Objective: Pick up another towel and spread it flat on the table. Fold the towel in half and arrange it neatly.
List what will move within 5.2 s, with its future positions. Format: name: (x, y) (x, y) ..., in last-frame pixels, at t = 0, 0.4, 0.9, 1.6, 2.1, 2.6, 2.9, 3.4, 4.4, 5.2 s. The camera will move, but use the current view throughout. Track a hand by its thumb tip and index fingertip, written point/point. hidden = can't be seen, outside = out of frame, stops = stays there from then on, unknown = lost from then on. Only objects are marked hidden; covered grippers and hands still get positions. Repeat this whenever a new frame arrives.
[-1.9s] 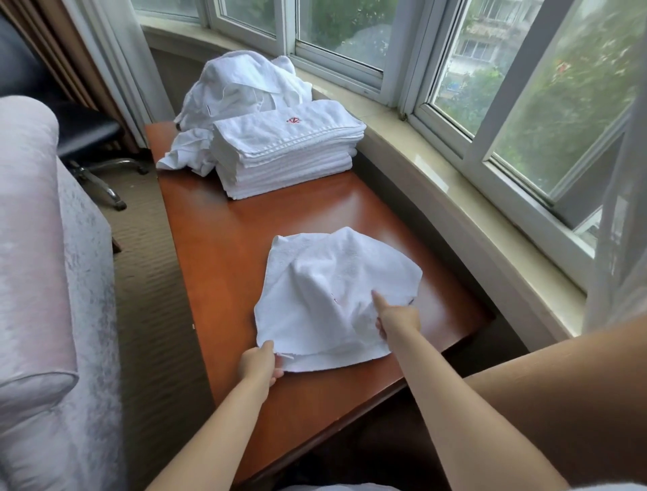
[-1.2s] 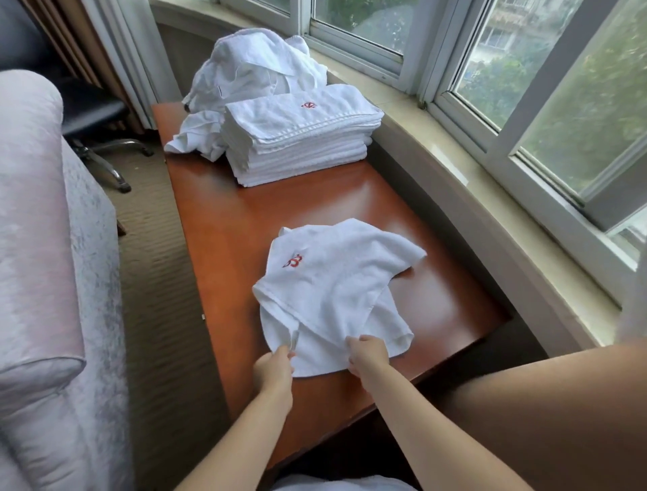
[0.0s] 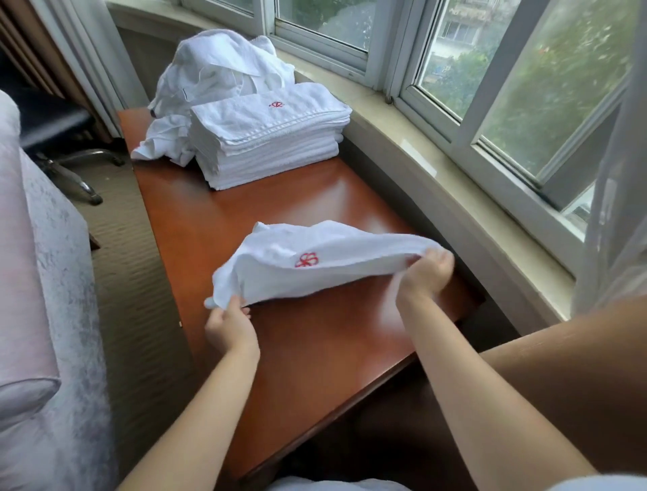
white towel with red flower logo: (318, 260) (325, 302) (328, 266) (321, 297) (322, 300) (321, 291) (312, 235) (318, 268) (315, 296) (316, 252)
left hand: (241, 301)/(248, 304) (211, 340)/(219, 347) (237, 289)/(242, 290) (221, 351)/(214, 356) (232, 351)/(229, 353) (258, 331)/(257, 333) (226, 262)/(228, 263) (196, 271)/(197, 270) (214, 329)/(206, 324) (170, 242)/(177, 259)
right hand: (427, 254)/(422, 249) (441, 336)/(439, 342) (429, 300)/(424, 298) (402, 347)/(407, 347) (420, 350)/(407, 354) (368, 317)/(374, 321) (410, 271)/(406, 275) (447, 262)/(435, 257) (407, 342)/(400, 346) (451, 239)/(450, 251)

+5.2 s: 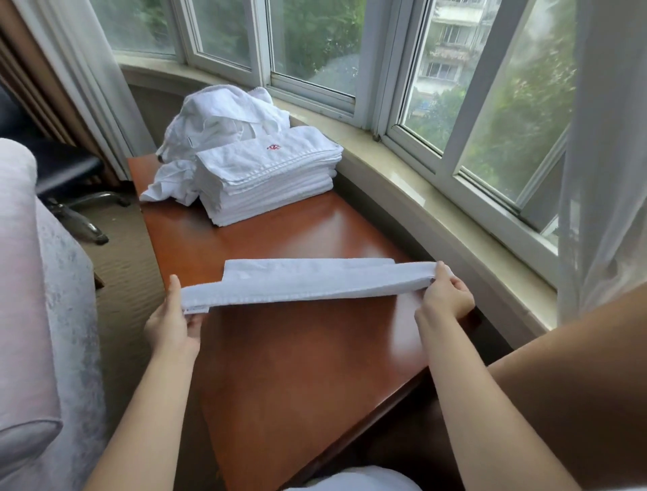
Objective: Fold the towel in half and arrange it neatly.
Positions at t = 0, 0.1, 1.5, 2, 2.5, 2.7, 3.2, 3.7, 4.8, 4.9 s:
white towel with red flower logo: (313, 280) (317, 285) (308, 315) (293, 303) (289, 309) (288, 309) (282, 346) (199, 378) (147, 175) (146, 161)
left hand: (178, 277)/(184, 292) (181, 275)/(183, 284) (164, 253)/(160, 244) (192, 343)/(184, 339) (186, 349)/(181, 343) (200, 332)/(194, 338) (193, 357)/(196, 350) (124, 337)/(122, 340) (124, 108)/(132, 113) (132, 96)/(138, 98)
right hand: (439, 263)/(438, 273) (447, 267)/(443, 275) (424, 215)/(427, 204) (389, 321)/(393, 318) (392, 333)/(397, 331) (380, 322)/(385, 324) (369, 319)/(373, 321) (283, 313)/(287, 306) (179, 131)/(182, 122) (176, 119)/(181, 112)

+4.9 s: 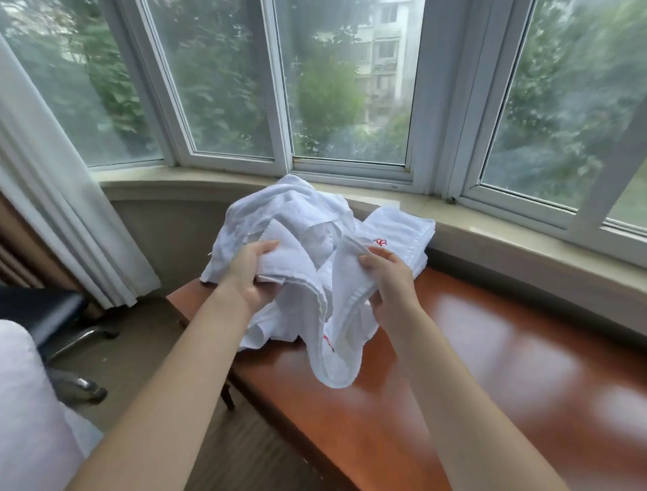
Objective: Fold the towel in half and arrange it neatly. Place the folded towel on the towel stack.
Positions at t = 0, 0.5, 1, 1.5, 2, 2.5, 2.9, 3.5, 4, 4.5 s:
white towel with red flower logo: (332, 329) (268, 225) (244, 196) (239, 174) (256, 183) (288, 186) (347, 213) (370, 231) (371, 236) (366, 238)
left hand: (283, 245)/(294, 246) (280, 176)/(285, 179) (269, 160)/(271, 161) (280, 139)/(272, 135) (299, 150)/(292, 146) (336, 151)/(330, 143) (376, 176)/(370, 178) (386, 214)/(396, 206) (392, 235)/(404, 240) (378, 242)/(399, 237)
right hand: (357, 261)/(361, 250) (326, 200)/(326, 204) (327, 182)/(327, 188) (334, 174)/(323, 166) (308, 194)/(314, 191) (322, 200)/(311, 191) (344, 267)/(352, 276) (346, 285)/(360, 301) (363, 259)/(385, 260) (358, 250)/(384, 256)

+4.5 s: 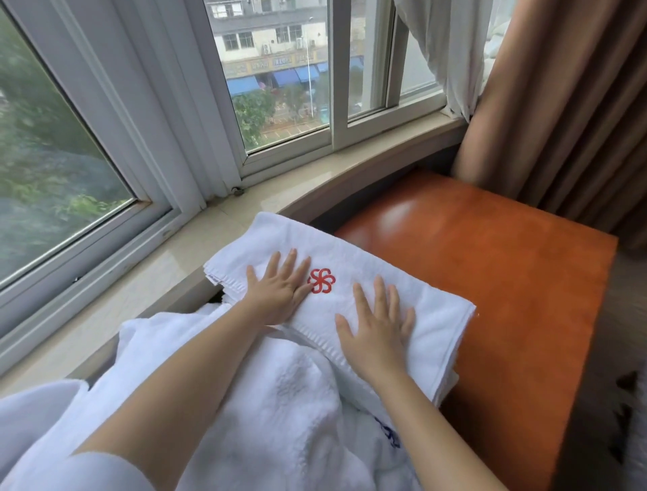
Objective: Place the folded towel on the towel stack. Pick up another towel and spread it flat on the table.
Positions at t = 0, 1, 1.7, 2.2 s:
white towel with red flower logo: (329, 289) (336, 358) stops
white towel with red flower logo: (273, 415) (238, 468) outside outside
left hand: (310, 282)/(308, 254) (177, 352)/(219, 312) outside unknown
right hand: (341, 308)/(359, 277) (216, 418)/(276, 368) outside unknown

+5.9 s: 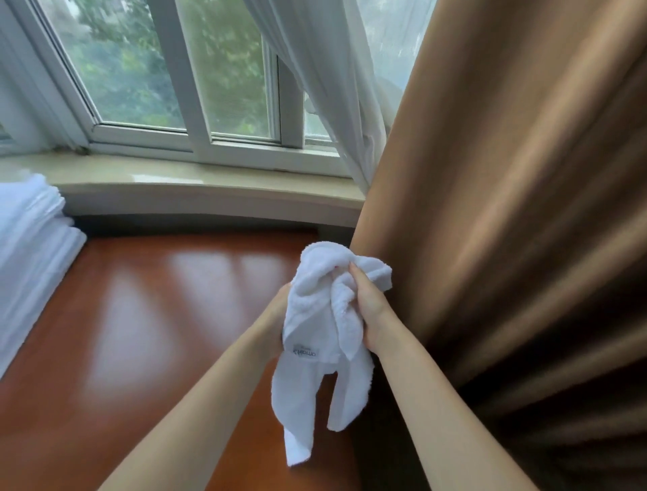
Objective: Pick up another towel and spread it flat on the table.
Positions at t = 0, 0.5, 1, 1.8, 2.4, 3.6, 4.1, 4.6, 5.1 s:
white towel with red flower logo: hidden hidden (294, 351) (241, 355) (237, 354) (269, 387) (265, 375) (228, 342) (135, 233)

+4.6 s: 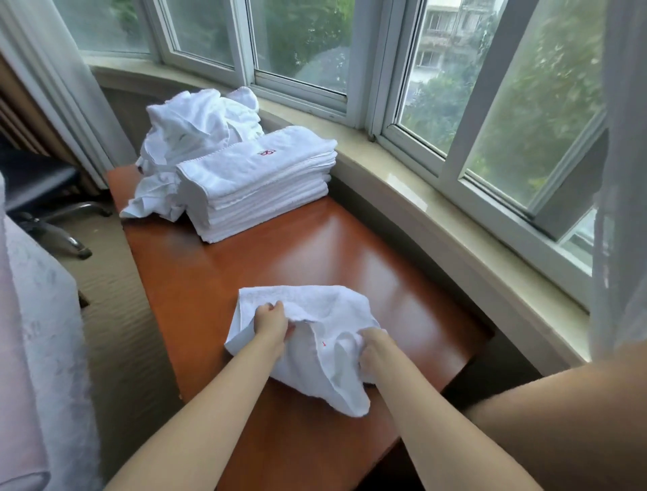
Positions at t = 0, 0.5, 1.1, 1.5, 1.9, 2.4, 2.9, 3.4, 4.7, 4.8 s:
white towel with red flower logo: (313, 336) (319, 210) (311, 317) (313, 321) (313, 324) (314, 323) (313, 330) (312, 349) (308, 341) (308, 340)
left hand: (277, 301)/(283, 303) (194, 226)/(192, 227) (230, 372)/(223, 380) (233, 369)/(223, 370) (227, 356)/(222, 361) (219, 364)/(220, 371) (225, 409)/(225, 400) (207, 422)/(205, 402) (318, 334)/(321, 311) (319, 323)/(323, 302)
right hand: (351, 333)/(339, 343) (405, 215)/(408, 210) (384, 307)/(383, 295) (390, 341)/(394, 340) (399, 330)/(404, 329) (423, 354)/(424, 352) (421, 380)/(418, 366) (428, 398)/(424, 380) (369, 304)/(360, 298) (374, 289)/(367, 282)

